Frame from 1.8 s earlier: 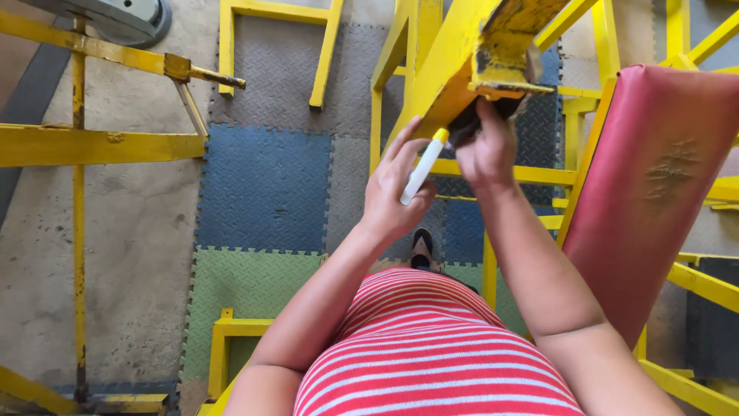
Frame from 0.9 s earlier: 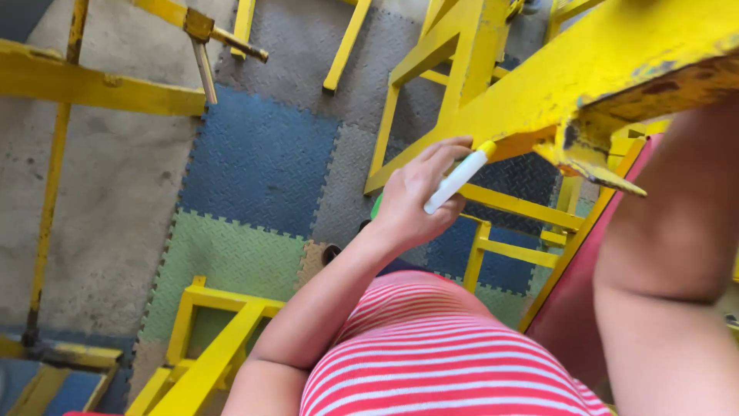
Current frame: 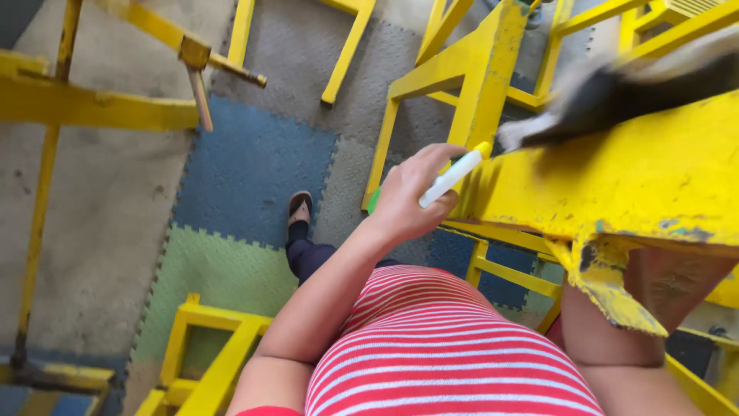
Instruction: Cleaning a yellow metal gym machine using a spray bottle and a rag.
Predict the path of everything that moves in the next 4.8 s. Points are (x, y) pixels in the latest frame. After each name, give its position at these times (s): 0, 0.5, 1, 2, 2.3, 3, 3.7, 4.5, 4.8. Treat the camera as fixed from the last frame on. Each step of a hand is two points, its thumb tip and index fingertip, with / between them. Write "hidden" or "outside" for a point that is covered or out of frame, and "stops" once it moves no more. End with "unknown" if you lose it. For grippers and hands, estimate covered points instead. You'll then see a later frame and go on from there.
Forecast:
green spray bottle with white nozzle: (441, 187) (477, 127) (484, 127) (469, 143) (454, 159) (442, 124) (500, 56) (487, 74) (498, 60)
dirty grey rag: (612, 98) (614, 136) (474, 248) (484, 208) (490, 207) (533, 163) (694, 148) (596, 152) outside
left hand: (451, 193)/(464, 150) (478, 146)/(520, 106) (473, 146)/(518, 128) (480, 160)/(513, 128) (456, 168)/(509, 137) (461, 130)/(517, 107) (510, 76)/(564, 94) (495, 95)/(529, 110) (498, 75)/(551, 104)
right hand: (593, 142)/(568, 115) (604, 217)/(597, 178) (460, 237)/(475, 229) (441, 186)/(473, 176) (442, 196)/(464, 185) (492, 174)/(534, 146) (588, 89)/(702, 103) (570, 111)/(620, 121) outside

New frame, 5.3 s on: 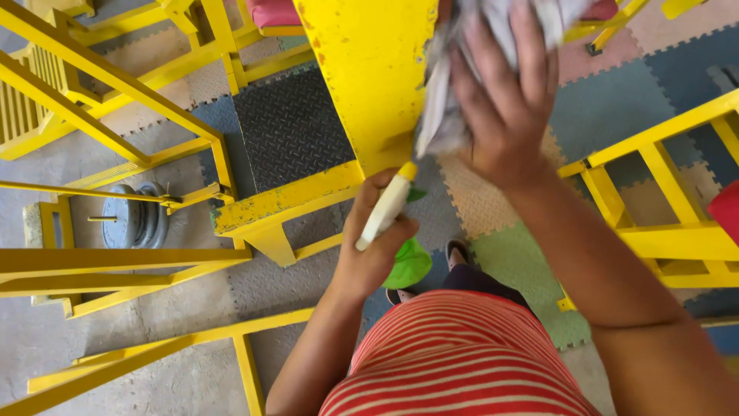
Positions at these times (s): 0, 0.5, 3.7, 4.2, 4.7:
green spray bottle with white nozzle: (393, 222) (427, 188) (357, 216) (327, 213) (339, 213)
dirty grey rag: (485, 64) hidden (297, 80) (374, 181) (435, 148)
left hand: (411, 226)/(400, 180) (449, 187)/(442, 144) (373, 207)/(353, 163) (338, 206)/(317, 178) (351, 211)/(337, 181)
right hand: (429, 125)/(442, 72) (437, 30)/(430, 24) (340, 69)/(312, 10) (378, 189)/(364, 175) (430, 156)/(435, 138)

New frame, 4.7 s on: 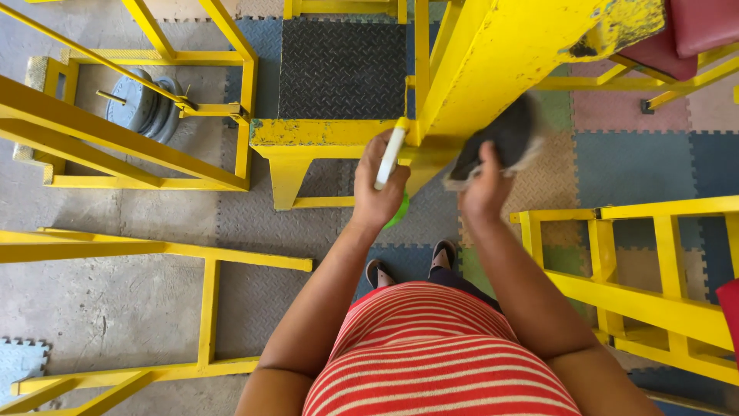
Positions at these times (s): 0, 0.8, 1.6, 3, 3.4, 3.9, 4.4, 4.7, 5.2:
green spray bottle with white nozzle: (391, 168) (391, 164) (391, 174) (239, 118) (189, 113) (190, 108) (153, 62) (197, 37) (259, 42)
dirty grey rag: (497, 141) (433, 84) (407, 111) (333, 108) (250, 107) (355, 92) (282, 110) (338, 90) (337, 98)
left hand: (403, 169)/(402, 134) (400, 173)/(393, 137) (403, 180)/(393, 145) (248, 129)/(265, 89) (197, 122)/(212, 86) (198, 114)/(214, 83) (169, 71)/(190, 31) (208, 47)/(234, 8) (265, 48)/(287, 23)
right hand: (489, 147)/(500, 132) (490, 65)/(470, 57) (440, 84)/(414, 88) (326, 145)/(327, 97) (240, 143)/(232, 119) (342, 124)/(347, 86) (277, 137)/(281, 102) (320, 115)/(334, 84) (327, 105)/(346, 104)

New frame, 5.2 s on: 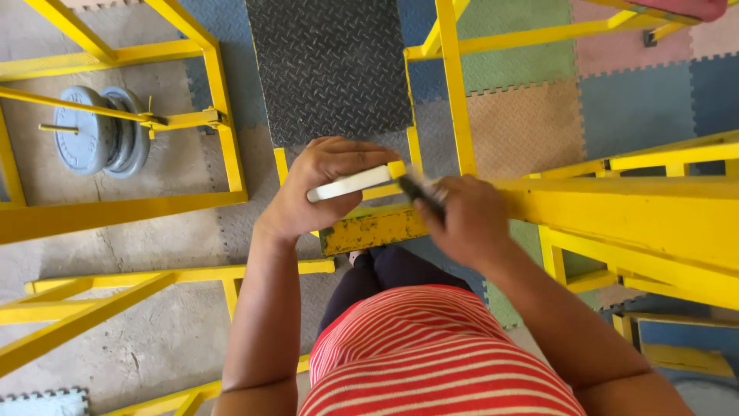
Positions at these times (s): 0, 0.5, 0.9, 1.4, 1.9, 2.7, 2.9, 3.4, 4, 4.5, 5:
green spray bottle with white nozzle: (356, 185) (347, 164) (363, 152) (327, 136) (358, 151) (424, 170) (448, 168) (461, 168) (457, 169) (461, 170) (437, 175)
dirty grey rag: (425, 194) (347, 206) (443, 163) (304, 204) (412, 190) (481, 240) (457, 245) (513, 226) (499, 230) (491, 237) (467, 240)
left hand: (360, 186)/(393, 158) (348, 179)/(382, 144) (367, 169)/(402, 136) (331, 149)/(367, 125) (376, 166)/(400, 148) (440, 186)/(461, 170) (465, 185)/(486, 169) (484, 185)/(503, 168) (480, 186)/(500, 169) (484, 187)/(504, 170) (450, 188)/(481, 172)
right hand: (417, 207)/(435, 197) (337, 228)/(358, 219) (438, 181)/(469, 198) (296, 236)/(319, 223) (405, 212)/(412, 180) (446, 229)/(454, 212) (431, 238)/(442, 215) (479, 204)/(498, 188) (528, 217)/(518, 192) (508, 229)/(498, 202) (448, 234)/(445, 211)

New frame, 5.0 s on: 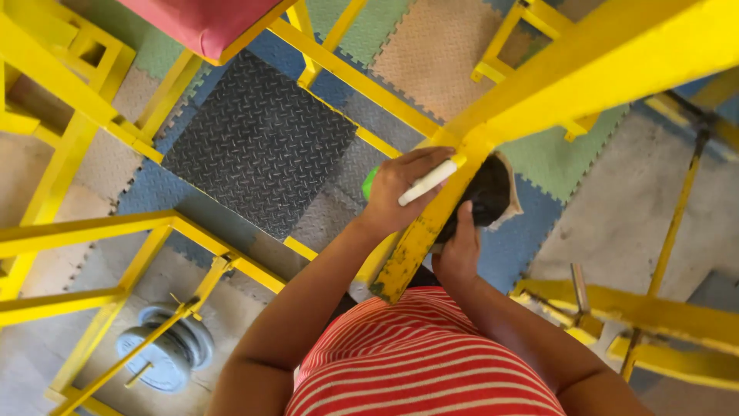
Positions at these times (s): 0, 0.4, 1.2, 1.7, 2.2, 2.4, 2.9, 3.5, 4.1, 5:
green spray bottle with white nozzle: (421, 183) (395, 228) (349, 296) (335, 268) (342, 264) (343, 271) (352, 274) (371, 249) (416, 184) (440, 139)
dirty grey rag: (487, 194) (433, 282) (461, 226) (408, 246) (365, 287) (365, 284) (375, 320) (418, 289) (516, 142) (522, 113)
left hand: (439, 182)/(450, 152) (415, 226)/(422, 202) (369, 294)/(379, 273) (349, 264)/(355, 246) (360, 267)/(368, 245) (362, 273)/(369, 253) (370, 273)/(379, 254) (387, 247)/(396, 229) (433, 181)/(439, 160) (461, 132)/(462, 111)
right hand: (469, 204)/(451, 188) (412, 302)/(400, 279) (430, 241)/(433, 229) (392, 280)/(394, 249) (360, 297)/(359, 287) (361, 293)/(358, 283) (371, 332)/(398, 311) (411, 302)/(394, 275) (500, 149)/(481, 138) (547, 90)/(526, 78)

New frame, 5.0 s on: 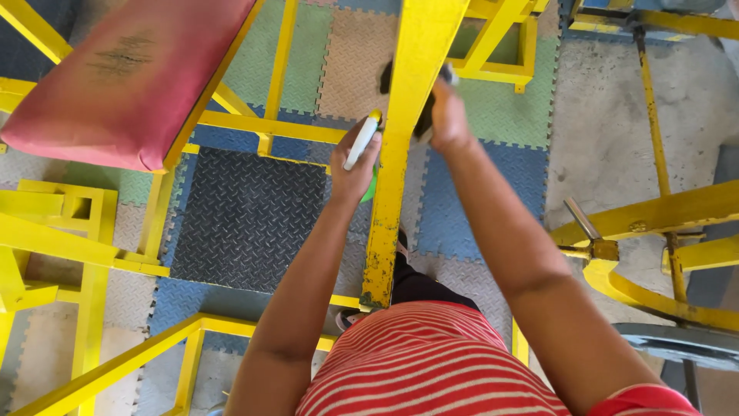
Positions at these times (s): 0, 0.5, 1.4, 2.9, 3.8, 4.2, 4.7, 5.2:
green spray bottle with white nozzle: (364, 150) (367, 118) (329, 182) (316, 222) (304, 250) (325, 246) (339, 223) (350, 189)
dirty grey rag: (423, 98) (386, 64) (387, 174) (388, 141) (374, 237) (355, 318) (374, 272) (384, 166)
left hand: (376, 137)/(371, 120) (381, 114)/(377, 90) (341, 165)/(334, 147) (327, 211)/(316, 192) (317, 235)/(311, 217) (340, 244)/(340, 223) (353, 217)/(354, 195) (364, 172)/(361, 152)
right hand: (431, 72)/(411, 71) (430, 54)/(419, 50) (362, 211)/(362, 198) (360, 195)/(372, 177) (355, 296)/(364, 276) (367, 338)/(349, 331) (368, 313)/(362, 276) (383, 185)/(377, 159)

